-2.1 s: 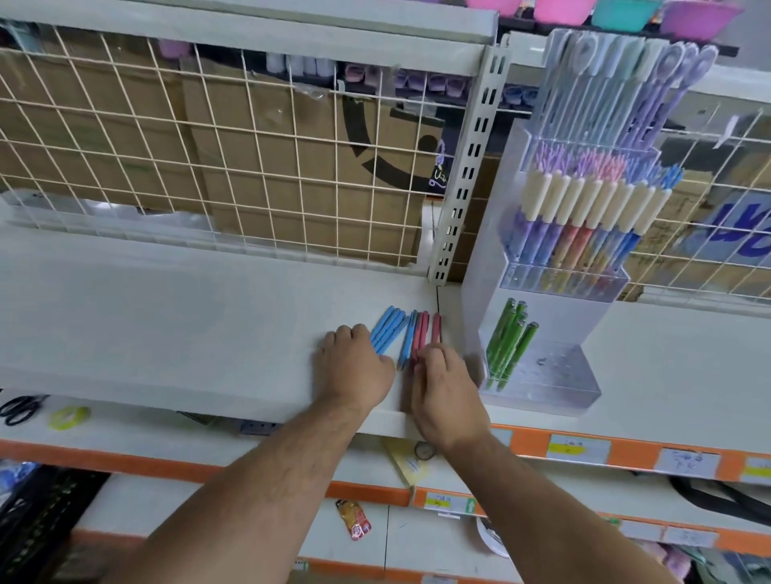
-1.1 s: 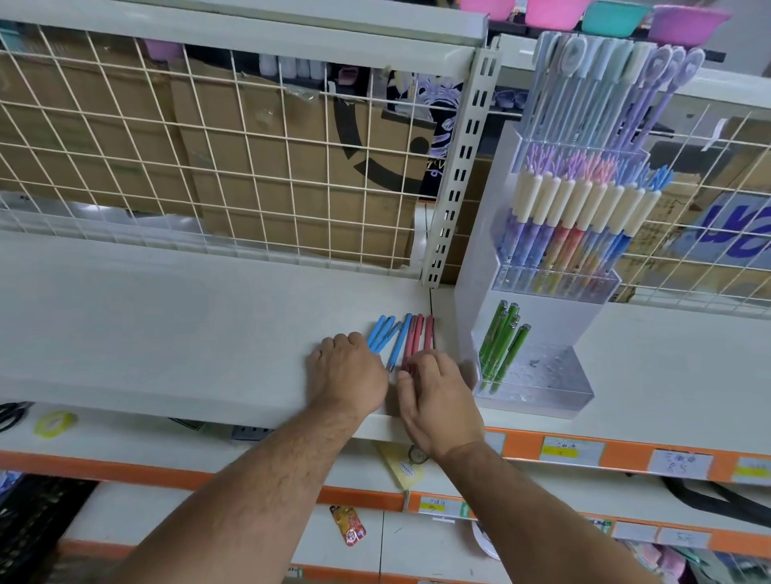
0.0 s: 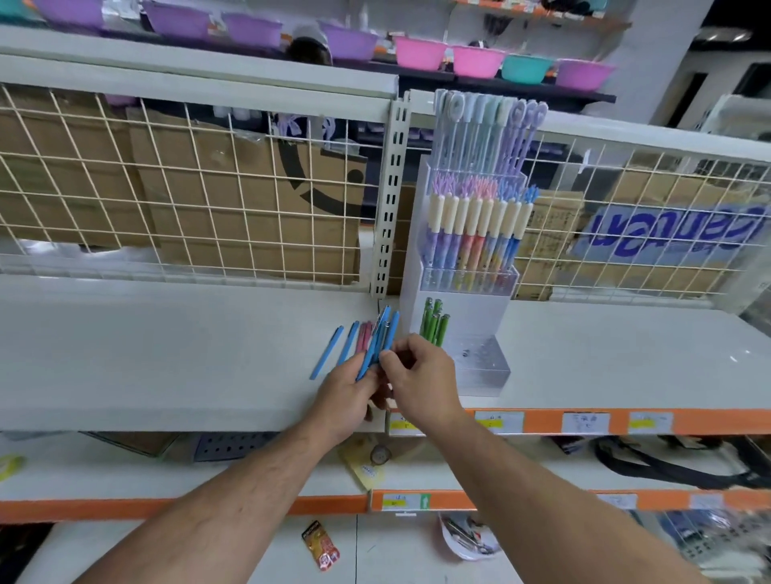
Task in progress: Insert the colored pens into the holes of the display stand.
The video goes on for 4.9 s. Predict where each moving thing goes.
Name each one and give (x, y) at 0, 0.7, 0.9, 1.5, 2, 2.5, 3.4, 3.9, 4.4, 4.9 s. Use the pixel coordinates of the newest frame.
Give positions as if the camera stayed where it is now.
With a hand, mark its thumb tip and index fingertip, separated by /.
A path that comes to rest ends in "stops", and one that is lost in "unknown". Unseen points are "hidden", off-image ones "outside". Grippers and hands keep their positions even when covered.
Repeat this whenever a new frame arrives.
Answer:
blue pen: (390, 334) (478, 322) (473, 309) (447, 327) stops
blue pen: (379, 337) (389, 338) (392, 331) (388, 331) (389, 329) (428, 331) (455, 323) (451, 328) (447, 335) (444, 342)
blue pen: (372, 344) (381, 331) (382, 334) (380, 337) (381, 338) (410, 346) (375, 338) (377, 337) stops
left hand: (378, 363)/(393, 358) (389, 350)/(388, 343) (386, 353)/(390, 353) (385, 357)/(392, 356) (389, 360)/(392, 369) (411, 368)/(430, 363) (374, 363)/(376, 381) (374, 365)/(376, 381) (376, 363)/(379, 380) (382, 364)/(388, 387)
right hand: (386, 351)/(385, 361) (471, 325)/(477, 327) (465, 309)/(469, 313) (441, 329)/(446, 332) (449, 335)/(450, 331) (414, 351)/(421, 363) (452, 317)/(461, 323) (446, 325)/(456, 331) (440, 337)/(452, 341) (454, 356)/(459, 365)

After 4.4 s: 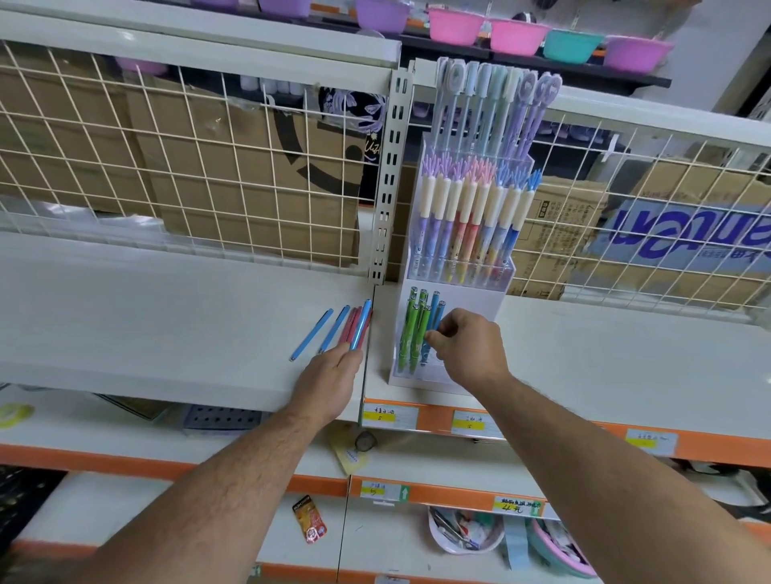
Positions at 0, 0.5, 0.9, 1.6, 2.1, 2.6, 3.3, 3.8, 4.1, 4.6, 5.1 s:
blue pen: (361, 325) (362, 325) (396, 343) (450, 321) (440, 321) (433, 339) stops
blue pen: (311, 335) (311, 335) (311, 335) (311, 335) (311, 335) (311, 335) (311, 335) (311, 335) (317, 324) (325, 323) (336, 319)
blue pen: (334, 330) (334, 330) (334, 330) (334, 330) (334, 330) (334, 330) (334, 330) (334, 330) (334, 330) (335, 324) (349, 311)
left hand: (357, 352)/(359, 369) (360, 353)/(364, 377) (387, 374)/(393, 384) (370, 391)/(369, 382) (370, 391)/(368, 380) (370, 392)/(368, 381) (369, 392)/(367, 383) (306, 350)/(297, 344) (328, 337)/(304, 334) (307, 348)/(306, 340) (326, 341)/(331, 345)
right hand: (427, 330)/(438, 336) (437, 352)/(440, 362) (393, 351)/(396, 361) (455, 308)/(458, 318) (445, 311)/(445, 319) (436, 332)/(437, 338) (438, 348)/(436, 354) (349, 371)/(350, 367) (346, 373)/(344, 363) (347, 372)/(345, 368) (353, 345)/(343, 352)

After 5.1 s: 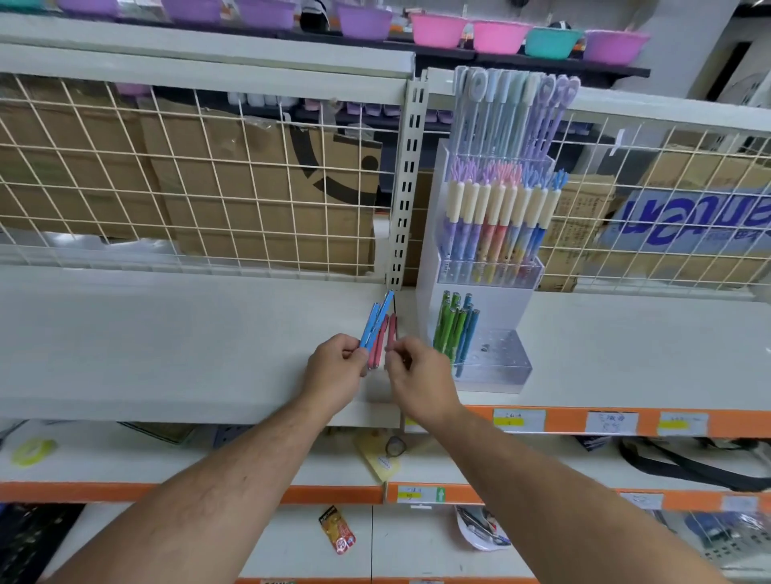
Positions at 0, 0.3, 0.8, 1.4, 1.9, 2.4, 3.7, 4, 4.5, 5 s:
blue pen: (369, 328) (398, 339) (408, 349) (407, 353) (410, 354) (414, 357) (493, 322) (484, 336) stops
blue pen: (381, 319) (410, 326) (473, 352) (487, 317) (477, 333) (479, 327) stops
left hand: (361, 350)/(366, 354) (394, 365)/(402, 368) (412, 362)/(410, 365) (412, 363)/(406, 364) (415, 363)/(408, 366) (419, 368)/(413, 369) (375, 378)/(363, 369) stops
right hand: (391, 353)/(382, 360) (411, 343)/(406, 348) (473, 355)/(478, 364) (486, 313)/(491, 313) (474, 331)/(479, 332) (485, 341)/(487, 345) (491, 318)/(496, 326) (484, 334)/(485, 340) (480, 339)/(482, 341) (447, 377)/(452, 385)

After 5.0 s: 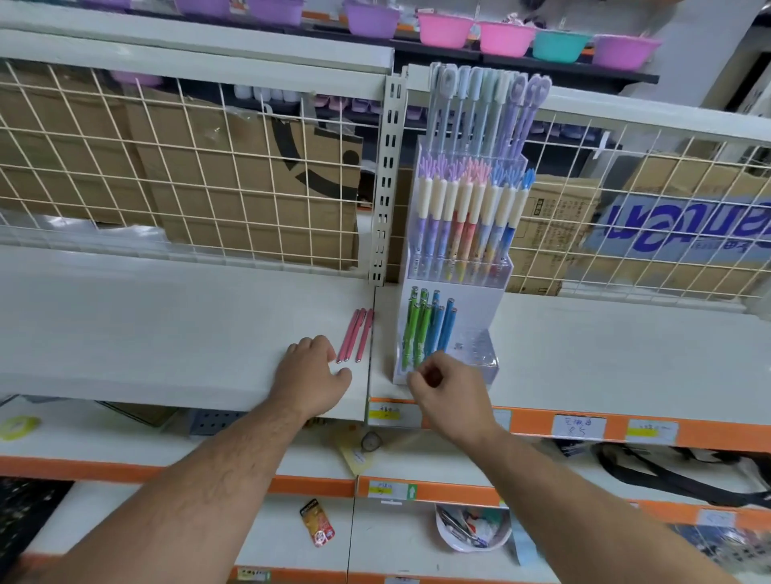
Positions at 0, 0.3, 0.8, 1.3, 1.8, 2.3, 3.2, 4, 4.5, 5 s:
pink pen: (365, 335) (365, 335) (368, 319) (372, 322) (363, 320) (419, 336) (499, 316) (467, 321) stops
pink pen: (355, 335) (355, 335) (360, 314) (364, 318) (354, 318) (411, 338) (391, 330) (390, 330) (398, 330) (402, 337)
pink pen: (348, 335) (348, 335) (355, 315) (359, 320) (344, 329) (394, 359) (384, 344) (382, 341) (386, 341) (389, 349)
left hand: (345, 367)/(332, 358) (359, 346)/(337, 339) (354, 344)/(347, 336) (346, 351)/(348, 344) (345, 344)/(355, 348) (390, 371)/(407, 376) (386, 361)/(394, 354) (386, 358)/(393, 360) (389, 357)/(396, 360) (388, 366)/(400, 368)
right hand: (413, 373)/(417, 381) (368, 380)/(370, 382) (371, 391)/(369, 399) (371, 394)/(369, 400) (374, 385)/(368, 394) (409, 349)/(408, 359) (488, 303)/(488, 311) (458, 315)/(459, 322) (458, 321)/(460, 321) (471, 336)/(469, 339)

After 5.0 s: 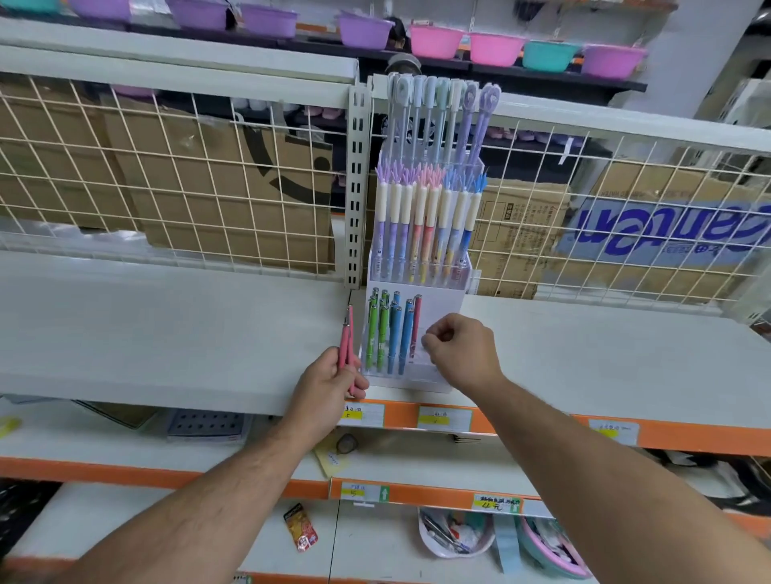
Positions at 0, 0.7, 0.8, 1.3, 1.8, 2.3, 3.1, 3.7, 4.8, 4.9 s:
pink pen: (351, 335) (417, 345) (430, 329) (422, 313) (416, 310) (416, 320) (408, 333) stops
pink pen: (343, 348) (340, 335) (330, 327) (334, 328) (336, 328) (337, 328) (339, 328) (389, 351) (424, 324) (422, 325)
left hand: (348, 366)/(359, 367) (345, 345)/(360, 352) (335, 338)/(351, 345) (331, 349)/(348, 352) (333, 347)/(349, 352) (334, 345)/(350, 352) (337, 345)/(353, 353) (384, 367)/(399, 374) (356, 389)/(349, 376) (356, 389)/(348, 377)
right hand: (430, 336)/(428, 339) (416, 335)/(423, 339) (432, 318)/(436, 317) (426, 306)/(428, 310) (419, 304)/(423, 311) (420, 318)/(424, 326) (426, 333)/(427, 336) (385, 355)/(388, 361) (430, 310)/(428, 316) (427, 313)/(426, 320)

